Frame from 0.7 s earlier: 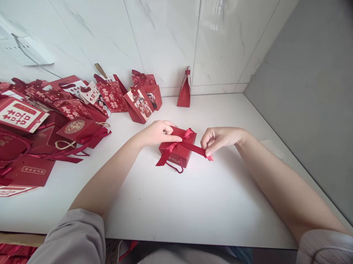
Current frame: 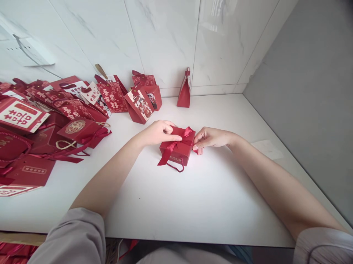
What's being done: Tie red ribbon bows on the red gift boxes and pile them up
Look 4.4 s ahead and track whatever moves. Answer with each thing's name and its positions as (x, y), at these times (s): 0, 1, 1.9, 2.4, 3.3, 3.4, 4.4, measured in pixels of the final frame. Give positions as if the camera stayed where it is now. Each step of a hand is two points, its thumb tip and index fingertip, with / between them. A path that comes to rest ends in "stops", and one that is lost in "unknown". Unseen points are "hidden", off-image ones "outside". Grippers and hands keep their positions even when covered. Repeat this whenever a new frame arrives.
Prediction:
red gift box with ribbon bow and red cord handles: (178, 146) (171, 149) (178, 140) (178, 131) (183, 145) (184, 144) (179, 147)
left hand: (182, 140)/(162, 136) (168, 147)/(175, 113) (172, 154)/(181, 127) (176, 149)/(172, 117) (168, 135)/(171, 128) (174, 139)/(173, 135) (176, 141)/(165, 138)
right hand: (195, 150)/(196, 152) (182, 164)/(175, 124) (190, 148)/(180, 126) (193, 137)/(185, 123) (199, 126)/(195, 124) (198, 125)/(195, 124) (189, 138)/(184, 131)

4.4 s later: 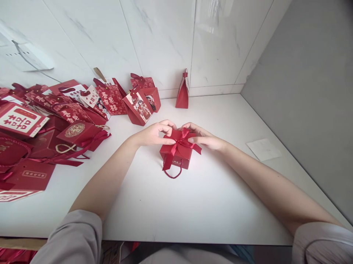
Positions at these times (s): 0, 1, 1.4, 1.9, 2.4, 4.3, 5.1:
red gift box with ribbon bow and red cord handles: (178, 148) (179, 149) (179, 149) (179, 149) (179, 149) (175, 133) (173, 134)
left hand: (176, 143)/(164, 140) (177, 151)/(166, 142) (176, 153)/(165, 141) (174, 146)/(167, 145) (182, 144)/(164, 144) unknown
right hand: (188, 139)/(183, 132) (190, 140)/(184, 133) (190, 140)/(184, 133) (190, 140)/(184, 134) (189, 140)/(184, 134) (189, 139)/(185, 119) (188, 153)/(186, 117)

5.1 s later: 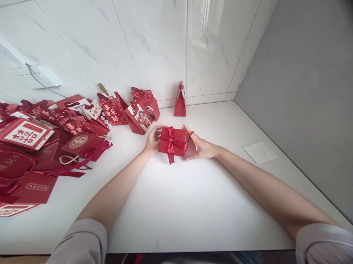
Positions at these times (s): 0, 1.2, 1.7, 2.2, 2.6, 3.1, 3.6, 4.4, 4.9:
red gift box with ribbon bow and red cord handles: (173, 142) (179, 131) (178, 131) (178, 129) (170, 133) (172, 134) (177, 127) (180, 128) (178, 126)
left hand: (169, 137)/(166, 128) (175, 144)/(169, 124) (166, 133)/(174, 131) unknown
right hand: (188, 159)/(184, 125) (187, 146)/(188, 121) (188, 141)/(188, 123) (180, 148)/(188, 120) (182, 150)/(180, 130) (185, 139)/(181, 132) (191, 126)/(181, 128) (198, 121)/(184, 135) (183, 140)/(194, 117)

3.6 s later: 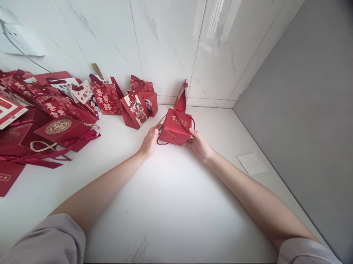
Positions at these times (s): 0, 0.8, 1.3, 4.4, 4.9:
left hand: (156, 129)/(164, 124) (166, 134)/(165, 123) (172, 142)/(165, 124) unknown
right hand: (191, 128)/(180, 128) (198, 125)/(182, 137) (180, 142)/(195, 119) (196, 142)/(200, 135) (194, 143)/(195, 136)

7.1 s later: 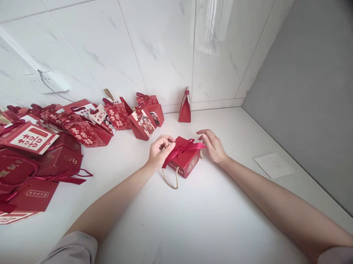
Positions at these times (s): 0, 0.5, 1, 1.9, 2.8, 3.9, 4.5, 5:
red gift box with ribbon bow and gold cord handles: (183, 156) (183, 156) (183, 155) (179, 158) (177, 159) (175, 152) (176, 154) (174, 155)
left hand: (175, 144)/(167, 151) (175, 151)/(173, 149) (173, 154)/(169, 153) (178, 152)/(165, 153) (177, 153)/(165, 153) (174, 143)/(165, 149) (176, 143)/(167, 150) (161, 138)/(152, 146)
right hand: (203, 137)/(197, 135) (193, 146)/(187, 135) (192, 146)/(186, 138) (196, 147)/(192, 148) (192, 166)/(187, 168) (196, 144)/(194, 154) (186, 156)/(185, 168) (186, 159)/(184, 169)

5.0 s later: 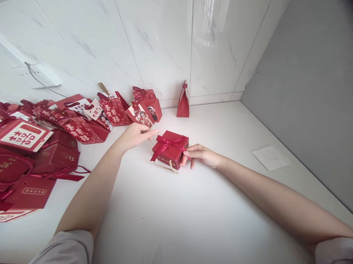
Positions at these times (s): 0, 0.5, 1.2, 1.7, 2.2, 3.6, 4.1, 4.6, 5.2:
red gift box with ribbon bow and gold cord handles: (172, 150) (172, 150) (171, 150) (171, 150) (172, 150) (174, 144) (174, 147) (173, 147) (176, 159)
left hand: (159, 133)/(150, 142) (158, 158)/(142, 161) (156, 161)/(153, 160) (154, 160)/(153, 159) (159, 143)/(162, 136) (167, 148)/(175, 123) (171, 166)/(177, 126) (173, 155)/(171, 128) (171, 169)/(179, 140)
right hand: (184, 153)/(183, 164) (185, 153)/(183, 164) (185, 153)/(182, 163) (185, 152)/(183, 163) (193, 136)/(191, 139) (196, 137)/(191, 135) (190, 141)/(191, 142) (181, 156)/(185, 132) (188, 152)/(183, 140)

